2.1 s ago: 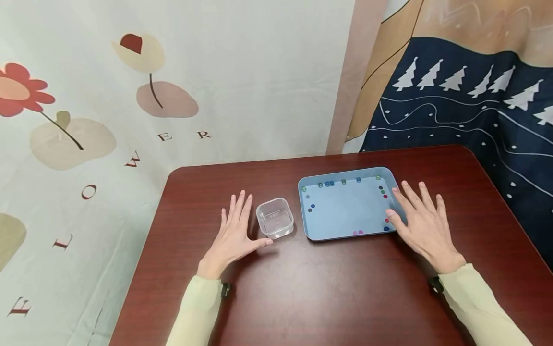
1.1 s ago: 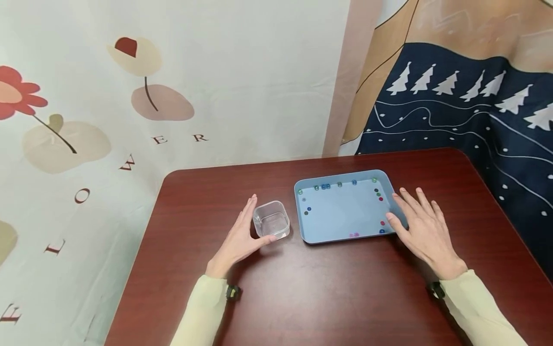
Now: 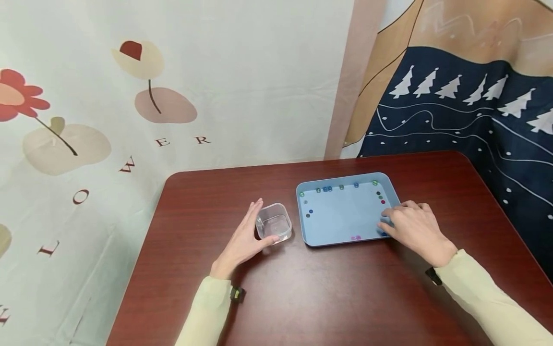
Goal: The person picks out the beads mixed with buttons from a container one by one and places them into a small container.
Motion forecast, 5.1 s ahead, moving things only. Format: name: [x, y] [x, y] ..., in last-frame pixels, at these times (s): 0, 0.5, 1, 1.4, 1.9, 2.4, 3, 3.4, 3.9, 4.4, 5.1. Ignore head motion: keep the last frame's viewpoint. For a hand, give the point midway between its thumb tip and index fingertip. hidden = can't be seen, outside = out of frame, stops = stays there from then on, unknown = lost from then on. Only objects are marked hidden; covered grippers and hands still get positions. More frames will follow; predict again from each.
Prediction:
blue glass bead: hidden hidden [384, 234] [375, 221] [354, 213] [308, 213] [282, 220] [285, 227] stops
right hand: [376, 224] [375, 232] [376, 235] [367, 224] [344, 214] [298, 216] [273, 222] [273, 223] [294, 208] [315, 200] [300, 210]

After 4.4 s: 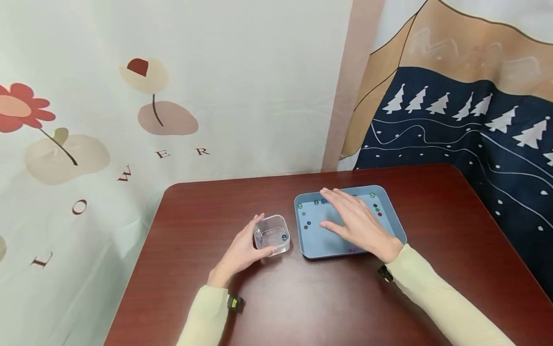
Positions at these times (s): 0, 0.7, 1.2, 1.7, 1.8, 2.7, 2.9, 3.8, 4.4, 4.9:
right hand: [313, 210] [298, 219] [296, 217] [295, 215] [295, 215] [295, 216] [295, 216] [297, 206] [299, 210] [289, 219]

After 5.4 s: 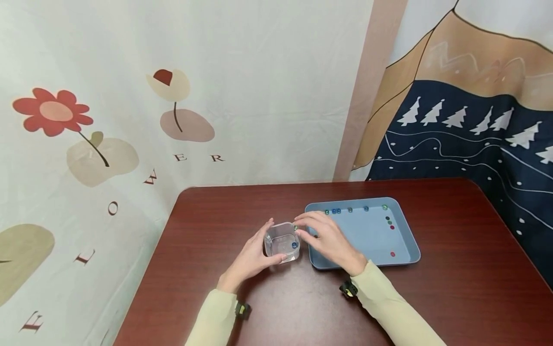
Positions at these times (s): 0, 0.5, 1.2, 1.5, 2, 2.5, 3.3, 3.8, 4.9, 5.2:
right hand: [287, 230] [282, 236] [286, 236] [299, 237] [337, 230] [363, 218] stops

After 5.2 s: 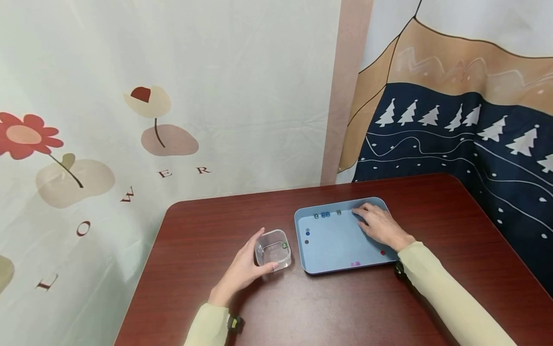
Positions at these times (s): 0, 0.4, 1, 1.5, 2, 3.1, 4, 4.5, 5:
blue glass bead: [354, 213] [355, 218] [356, 221] [360, 219] [351, 222] [308, 225] [279, 238] [282, 252] [282, 252]
right hand: [349, 218] [349, 221] [349, 223] [353, 222] [344, 225] [301, 228] [271, 241] [269, 243] [281, 237]

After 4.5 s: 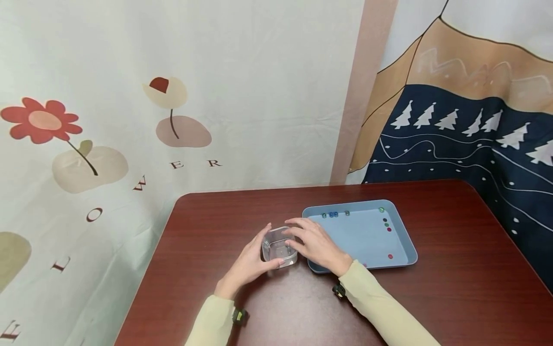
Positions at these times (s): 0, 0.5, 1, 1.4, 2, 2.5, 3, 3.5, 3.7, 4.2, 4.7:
right hand: [277, 239] [290, 234] [313, 222] [320, 217] [317, 218] [315, 221] [313, 222] [315, 223] [316, 222] [319, 223] [320, 225]

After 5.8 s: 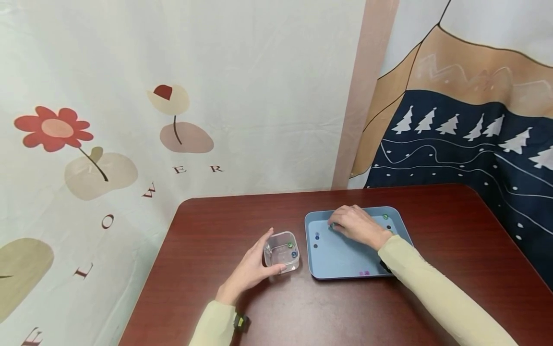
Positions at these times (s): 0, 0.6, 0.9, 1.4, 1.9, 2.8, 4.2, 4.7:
green glass bead: [331, 226] [332, 217] [329, 218] [320, 227] [306, 237] [292, 245] [285, 246] [285, 246]
right hand: [324, 228] [323, 221] [321, 222] [312, 230] [297, 240] [283, 248] [328, 221] [333, 216]

